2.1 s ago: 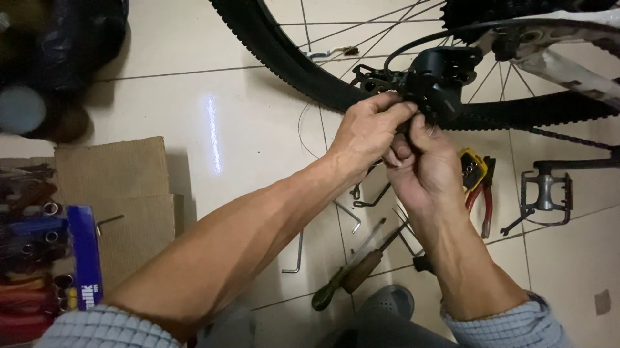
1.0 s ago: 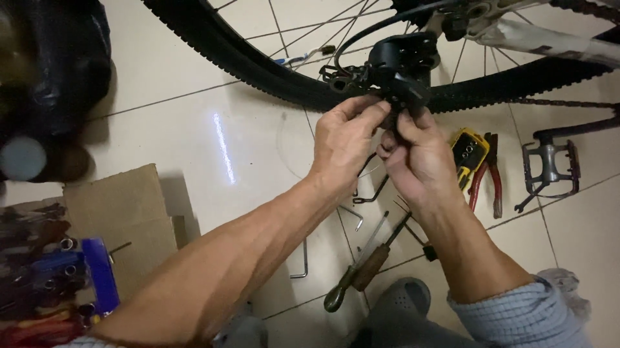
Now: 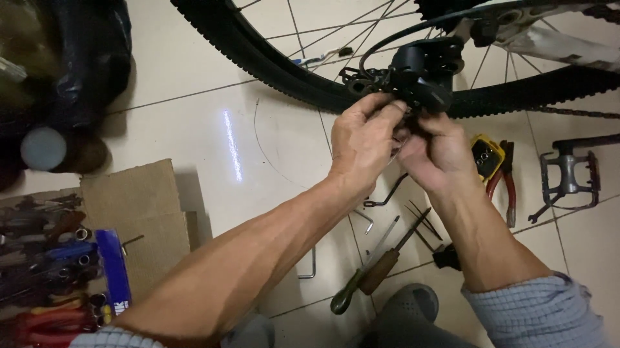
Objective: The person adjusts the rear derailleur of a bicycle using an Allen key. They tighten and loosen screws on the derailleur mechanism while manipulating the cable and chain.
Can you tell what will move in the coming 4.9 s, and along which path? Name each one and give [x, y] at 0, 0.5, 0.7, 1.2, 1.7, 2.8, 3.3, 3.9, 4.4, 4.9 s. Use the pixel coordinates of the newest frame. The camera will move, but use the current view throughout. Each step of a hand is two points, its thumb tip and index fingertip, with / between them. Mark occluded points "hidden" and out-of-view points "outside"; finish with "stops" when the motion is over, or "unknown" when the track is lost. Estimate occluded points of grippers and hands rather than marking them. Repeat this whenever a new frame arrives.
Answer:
thin steel shift cable: [273, 166] [260, 200] [280, 214] [329, 248] [333, 245] hidden hidden hidden hidden hidden
left hand: [403, 104]/[404, 99] [404, 103]/[408, 96] [404, 101]/[405, 83] [405, 108]/[405, 94] [411, 111]/[404, 95] [406, 111]/[402, 92] [407, 111]/[402, 96] [410, 117]/[404, 99] [412, 114]/[408, 100] [407, 106]/[401, 100]
right hand: [412, 112]/[420, 105] [405, 114]/[414, 103] [401, 117]/[409, 100] [406, 121]/[412, 97] [397, 107]/[402, 90] [399, 117]/[406, 100] [403, 118]/[408, 101] [421, 122]/[426, 118] [429, 125]/[447, 137] [425, 119]/[429, 118]

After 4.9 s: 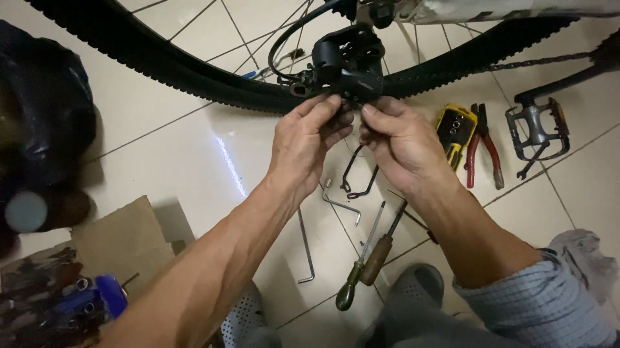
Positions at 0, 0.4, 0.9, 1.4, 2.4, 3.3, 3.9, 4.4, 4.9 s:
thin steel shift cable: hidden hidden [336, 147] [325, 155] hidden hidden hidden hidden hidden
small metal Allen key: hidden hidden hidden hidden hidden [376, 106] [364, 111] [360, 116] [361, 119]
right hand: [360, 107]/[365, 105] [358, 108]/[363, 106] [356, 107]/[360, 106] [355, 108]/[354, 99] [332, 114]/[349, 117] [381, 111]/[383, 102] [368, 112]/[366, 104] [362, 120]/[361, 106] [363, 117]/[358, 102]

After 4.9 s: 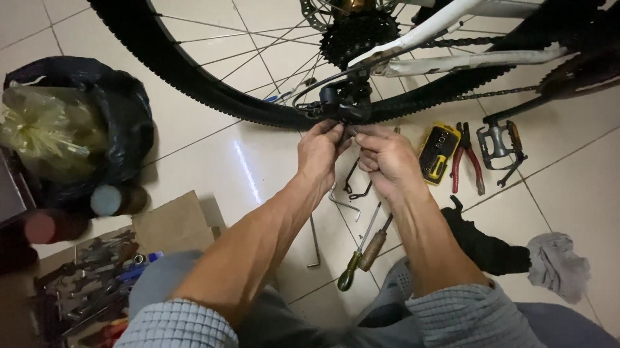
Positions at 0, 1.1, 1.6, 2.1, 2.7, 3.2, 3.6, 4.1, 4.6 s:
left hand: [342, 126]/[335, 119] [343, 125]/[340, 124] [337, 122]/[336, 118] [339, 122]/[336, 116] [342, 122]/[339, 121] [340, 122]/[341, 123] [342, 121]/[345, 122] [343, 125]/[343, 123] [352, 126]/[349, 126]

